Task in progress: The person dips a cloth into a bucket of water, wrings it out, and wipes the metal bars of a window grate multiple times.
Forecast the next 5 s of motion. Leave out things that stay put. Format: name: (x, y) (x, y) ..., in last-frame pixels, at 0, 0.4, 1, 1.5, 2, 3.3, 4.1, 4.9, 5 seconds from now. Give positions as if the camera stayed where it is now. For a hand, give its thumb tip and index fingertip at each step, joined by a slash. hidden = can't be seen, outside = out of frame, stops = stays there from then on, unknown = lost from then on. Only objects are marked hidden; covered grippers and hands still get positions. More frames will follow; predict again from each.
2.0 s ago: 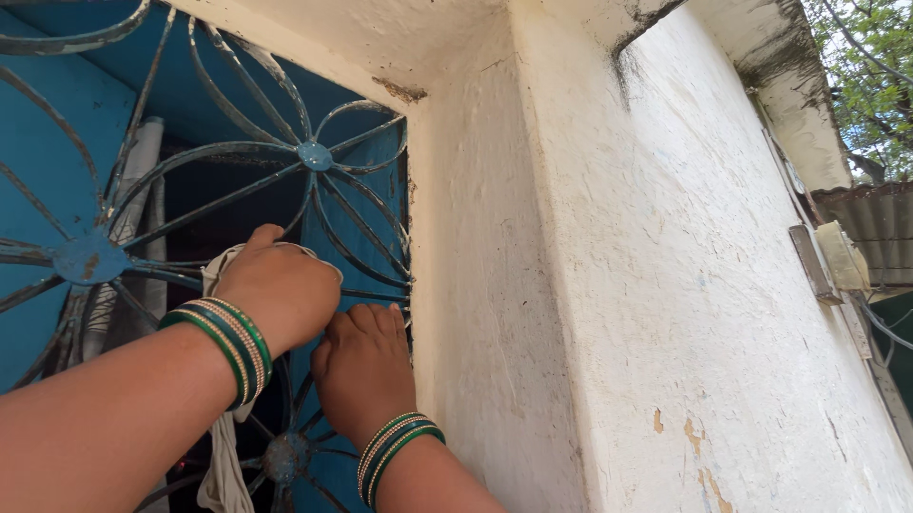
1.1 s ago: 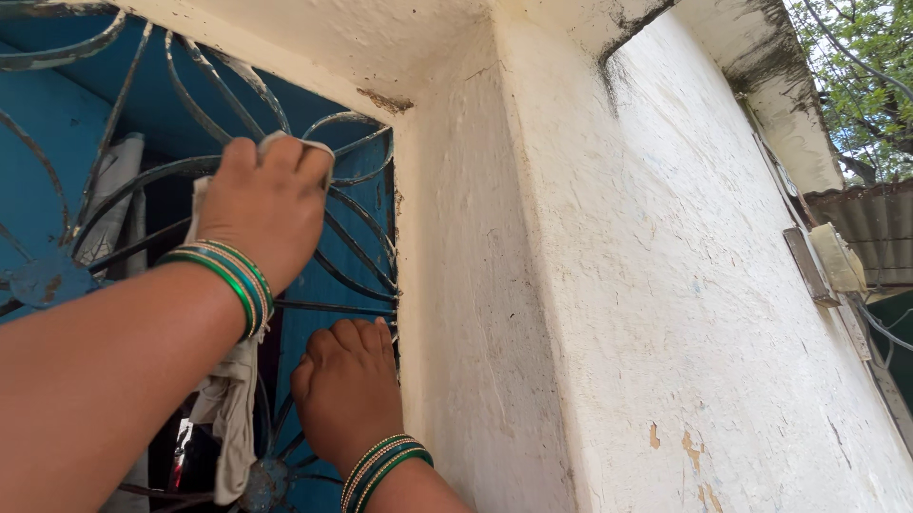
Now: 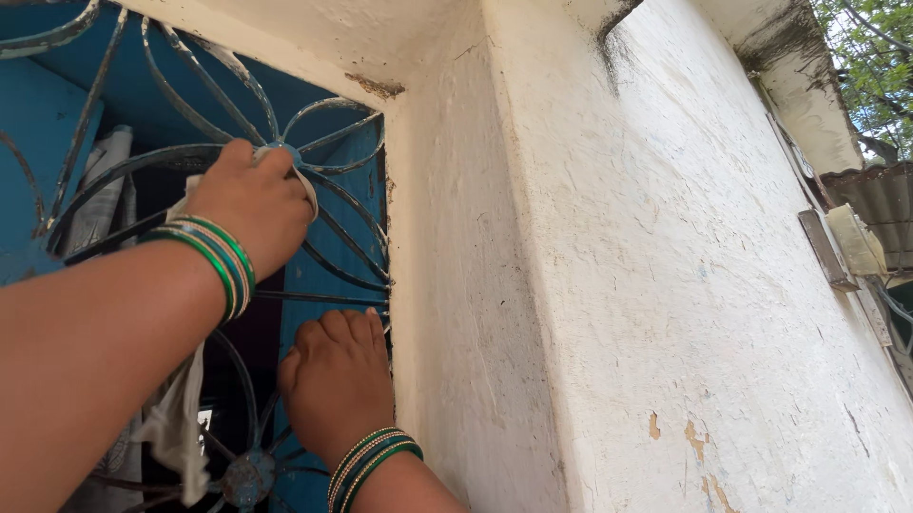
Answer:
light grey cloth: (180, 392) (264, 403) (289, 441) (276, 279) (259, 482) outside outside outside outside
left hand: (284, 223)/(281, 226) (332, 316)/(345, 303) (361, 328)/(360, 331) (279, 347)/(281, 338) (318, 379)/(328, 350) (325, 419)/(345, 369) (306, 496)/(318, 464) outside/(347, 449) (286, 485)/(317, 441)
right hand: (294, 353)/(300, 349) (302, 363)/(309, 323) (300, 351)/(308, 344) (284, 381)/(303, 348) (282, 471)/(304, 398) outside/(341, 458) outside outside outside/(388, 512)

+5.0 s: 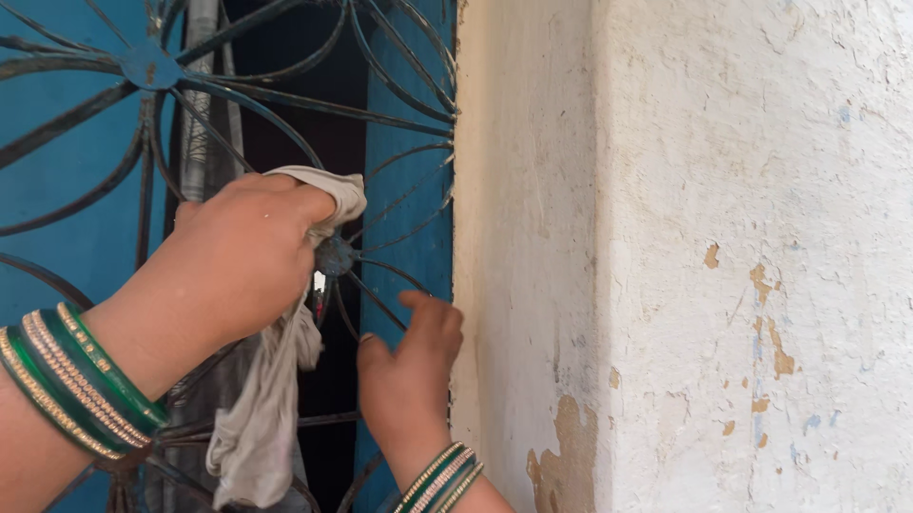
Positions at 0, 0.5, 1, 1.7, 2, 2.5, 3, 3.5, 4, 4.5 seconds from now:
light grey cloth: (278, 356) (234, 348) (198, 227) (130, 260) (130, 255) (156, 247) (292, 255) (301, 269) (304, 264) (289, 272)
left hand: (298, 233)/(330, 205) (248, 270)/(266, 232) (136, 146)/(165, 85) outside outside/(1, 32) outside/(19, 33) (147, 206)/(131, 211) (138, 192)/(133, 195) (144, 199)/(143, 198) (130, 208)/(134, 205)
right hand: (374, 343)/(406, 289) (270, 242)/(242, 230) (225, 197)/(243, 167) (144, 167)/(172, 132) (133, 163)/(154, 138) (183, 236)/(194, 139) (270, 168)/(267, 132) (286, 166)/(276, 142) (285, 160)/(277, 139) (259, 189)/(249, 168)

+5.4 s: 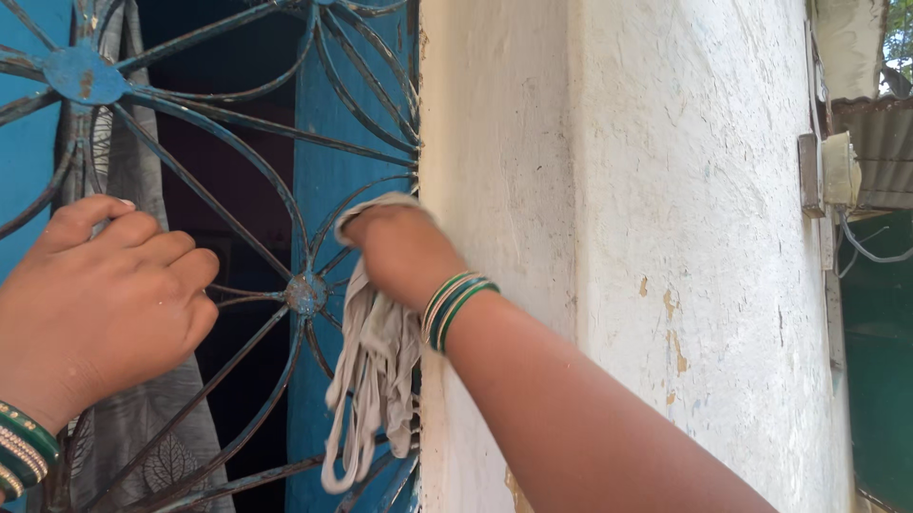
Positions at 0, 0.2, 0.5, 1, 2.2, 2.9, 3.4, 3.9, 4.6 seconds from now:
light grey cloth: (378, 342) (400, 327) (373, 379) (342, 386) (353, 378) (344, 380) (342, 392) (346, 404) (374, 430)
left hand: (194, 289)/(175, 293) (197, 284)/(178, 281) (199, 283)/(177, 290) (200, 289)/(176, 289) (196, 296)/(170, 296) (187, 295)/(164, 297) (200, 294)/(173, 298) (249, 313)/(179, 305) (244, 305)/(182, 302)
right hand: (375, 243)/(357, 236) (394, 223)/(377, 216) (367, 277)/(339, 254) (361, 234)/(348, 223) (341, 271)/(344, 268) (339, 296)/(346, 288) (329, 307)/(339, 302) (330, 298)/(346, 292) (373, 318)/(369, 325)

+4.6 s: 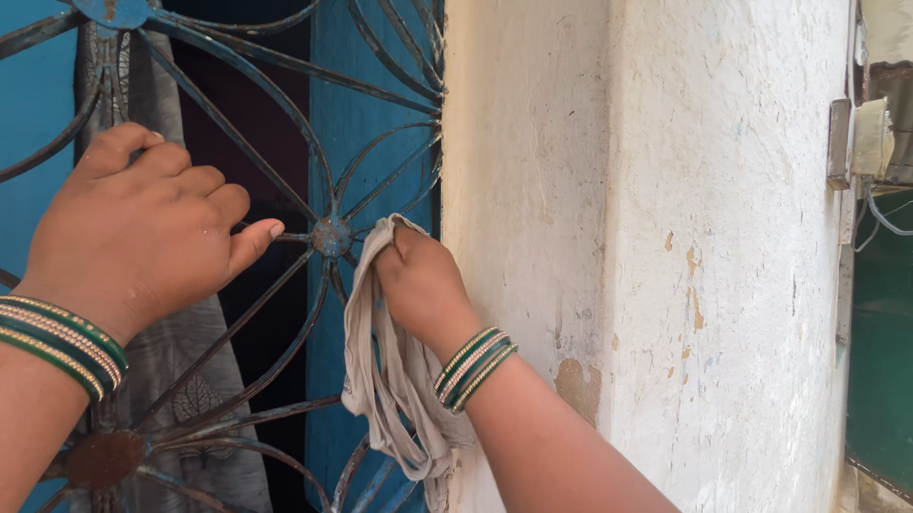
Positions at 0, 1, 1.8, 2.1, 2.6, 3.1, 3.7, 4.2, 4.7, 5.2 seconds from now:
light grey cloth: (392, 363) (374, 409) (404, 414) (422, 375) (415, 374) (430, 412) (416, 391) (411, 425) (384, 465) (344, 384)
left hand: (266, 230)/(201, 223) (280, 216)/(217, 225) (284, 228)/(221, 226) (279, 226)/(214, 224) (275, 231)/(214, 232) (279, 234)/(218, 237) (276, 237)/(217, 233) (286, 238)/(219, 227) (291, 240)/(225, 229) (286, 250)/(225, 227)
right hand: (393, 254)/(387, 261) (380, 297)/(373, 283) (424, 341)/(408, 316) (424, 301)/(425, 290) (421, 313)/(429, 305) (445, 345)/(449, 339) (402, 302)/(394, 297) (388, 326)/(387, 322) (369, 417)/(385, 345) (348, 281)/(328, 301)

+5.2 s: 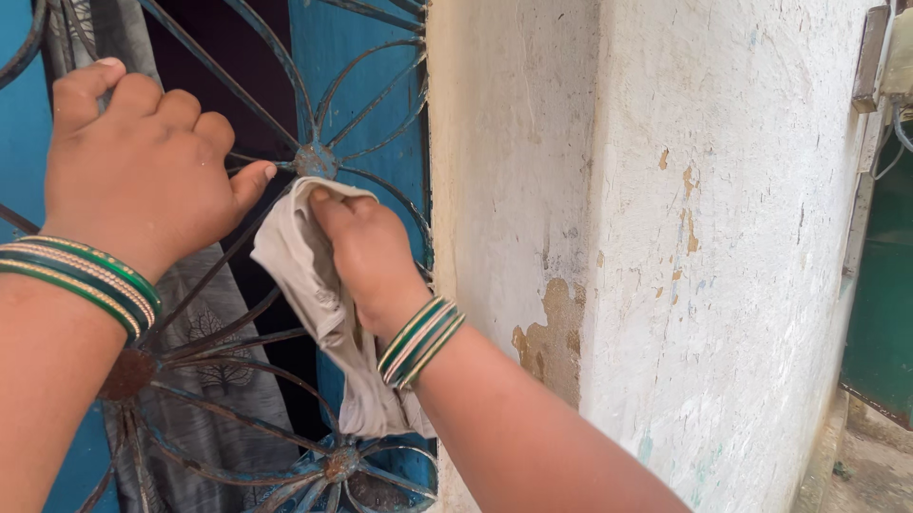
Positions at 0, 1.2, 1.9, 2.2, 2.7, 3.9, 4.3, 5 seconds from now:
light grey cloth: (325, 302) (344, 387) (341, 379) (344, 370) (355, 357) (335, 314) (366, 431) (370, 449)
left hand: (256, 165)/(190, 140) (250, 167)/(182, 150) (247, 180)/(182, 156) (273, 252)/(253, 166) (234, 259)/(258, 174) (215, 357)/(199, 313) (206, 379)/(208, 345) (248, 409)/(227, 340)
right hand: (324, 200)/(306, 222) (329, 357)/(361, 292) (381, 318)/(352, 280) (364, 301)/(335, 269) (373, 300)/(356, 284) (288, 347)/(304, 337) (345, 319)/(367, 319) (360, 356)/(379, 338)

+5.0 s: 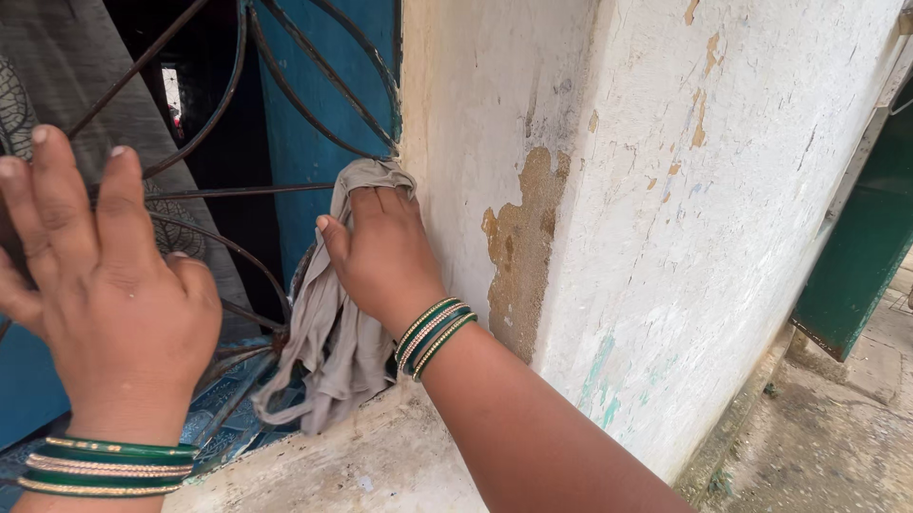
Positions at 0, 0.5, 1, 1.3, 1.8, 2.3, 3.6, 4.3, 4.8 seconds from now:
light grey cloth: (337, 316) (374, 315) (358, 308) (329, 373) (304, 375) (325, 342) (330, 361) (354, 340) (366, 349)
left hand: (178, 259)/(140, 172) (215, 281)/(208, 210) (202, 283)/(222, 213) (236, 284)/(247, 231) (230, 283)/(253, 225) (233, 277)/(248, 243) (226, 268)/(238, 253) (236, 282)/(257, 257) (244, 284)/(262, 260)
right hand: (326, 215)/(351, 198) (375, 228)/(362, 208) (355, 217)/(343, 196) (284, 276)/(267, 256) (288, 309)/(272, 293) (338, 283)/(336, 254) (319, 296)/(320, 251) (375, 275)/(369, 246) (380, 285)/(366, 270)

